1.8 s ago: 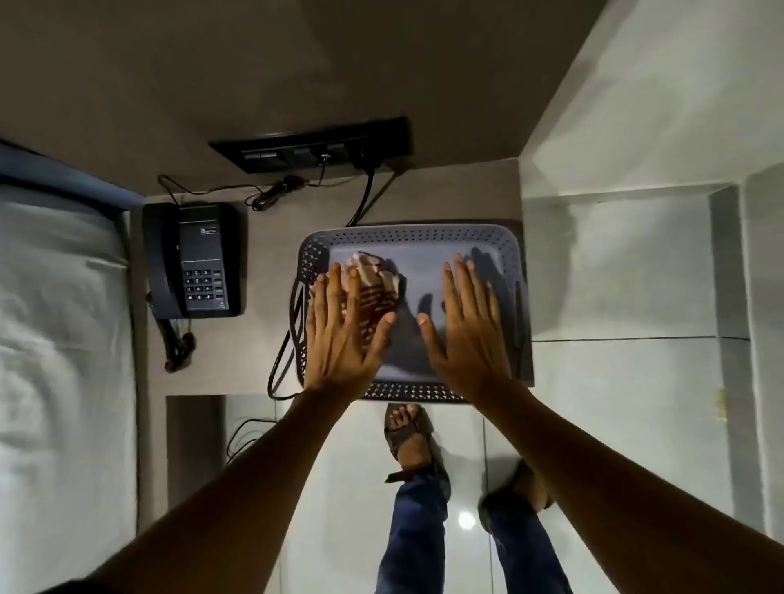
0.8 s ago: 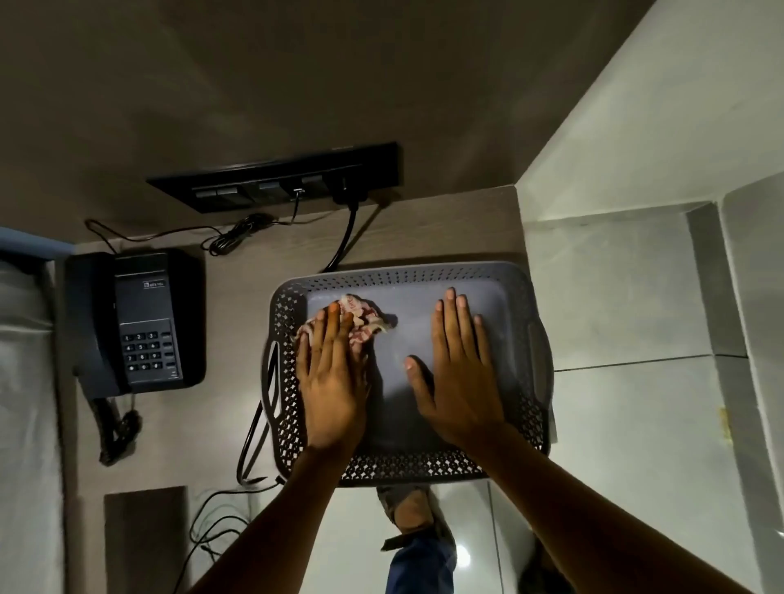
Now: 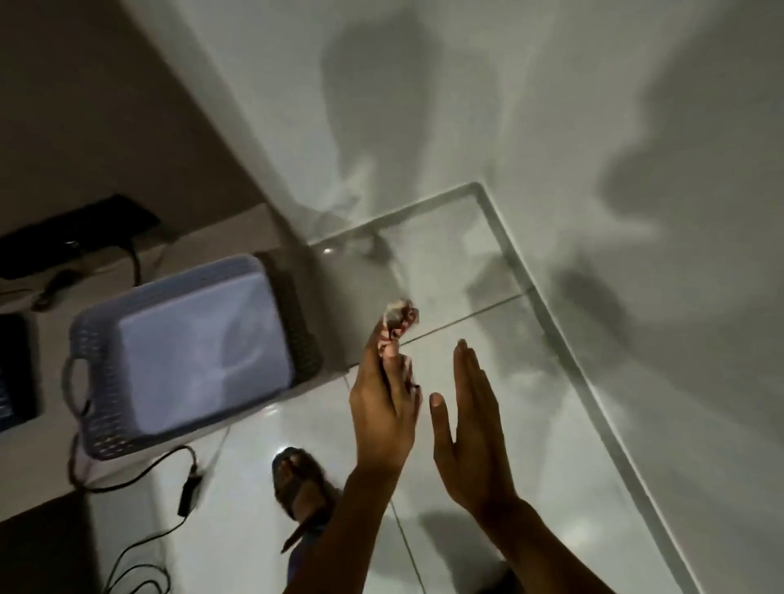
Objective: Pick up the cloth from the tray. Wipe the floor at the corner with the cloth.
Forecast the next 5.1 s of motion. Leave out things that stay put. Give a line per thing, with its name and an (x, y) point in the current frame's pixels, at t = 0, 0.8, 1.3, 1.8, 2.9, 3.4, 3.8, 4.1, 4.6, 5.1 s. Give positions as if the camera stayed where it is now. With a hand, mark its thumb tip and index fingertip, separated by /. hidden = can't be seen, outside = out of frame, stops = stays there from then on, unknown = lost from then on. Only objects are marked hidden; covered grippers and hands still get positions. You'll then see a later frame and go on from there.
red and white checked cloth: (396, 343) (534, 358) (534, 355) (534, 358) (534, 362) (534, 363) (534, 360) (532, 357) (528, 351) (533, 363)
left hand: (391, 347)/(401, 339) (534, 361)/(530, 350) (546, 367)/(547, 351) (547, 373)/(549, 355) (537, 374)/(549, 363) (540, 379)/(550, 367) (538, 375)/(552, 366) (535, 375)/(556, 364) (532, 368)/(549, 353) (541, 379)/(562, 369)
right hand: (437, 394)/(462, 347) (541, 424)/(564, 399) (536, 405)/(563, 387) stops

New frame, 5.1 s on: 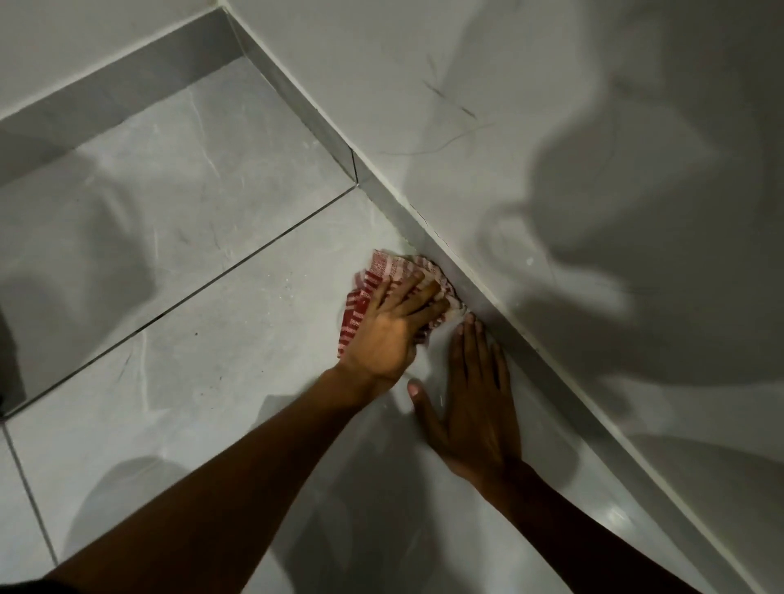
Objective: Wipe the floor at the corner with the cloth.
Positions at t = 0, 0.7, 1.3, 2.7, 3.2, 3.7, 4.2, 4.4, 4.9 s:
red and white checked cloth: (394, 299) (374, 273) (364, 268) (381, 274) (363, 241) (370, 254) (356, 258) (366, 270) (178, 320)
left hand: (412, 325)/(445, 293) (403, 298)/(408, 259) (393, 290)/(391, 249) (416, 282)/(411, 253) (407, 254)/(385, 223) (406, 273)/(399, 244) (387, 274)/(384, 247) (392, 287)/(396, 261) (169, 287)/(231, 287)
right hand: (414, 378)/(463, 328) (413, 381)/(468, 327) (414, 380)/(469, 327) (413, 378)/(467, 329) (410, 382)/(465, 328) (409, 381)/(465, 327) (413, 381)/(464, 326) (408, 382)/(460, 322) (354, 375)/(413, 290)

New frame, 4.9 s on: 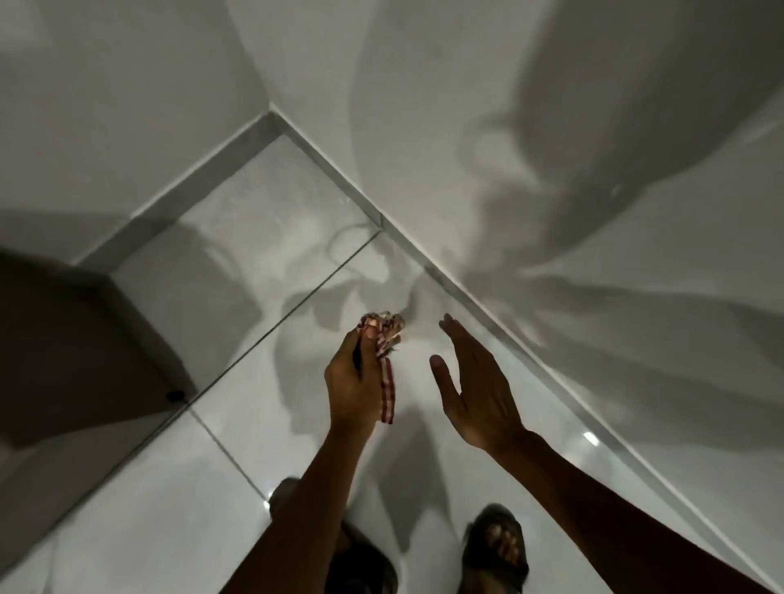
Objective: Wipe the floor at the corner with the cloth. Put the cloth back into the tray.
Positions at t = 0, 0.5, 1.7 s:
red and white checked cloth: (381, 347) hidden outside

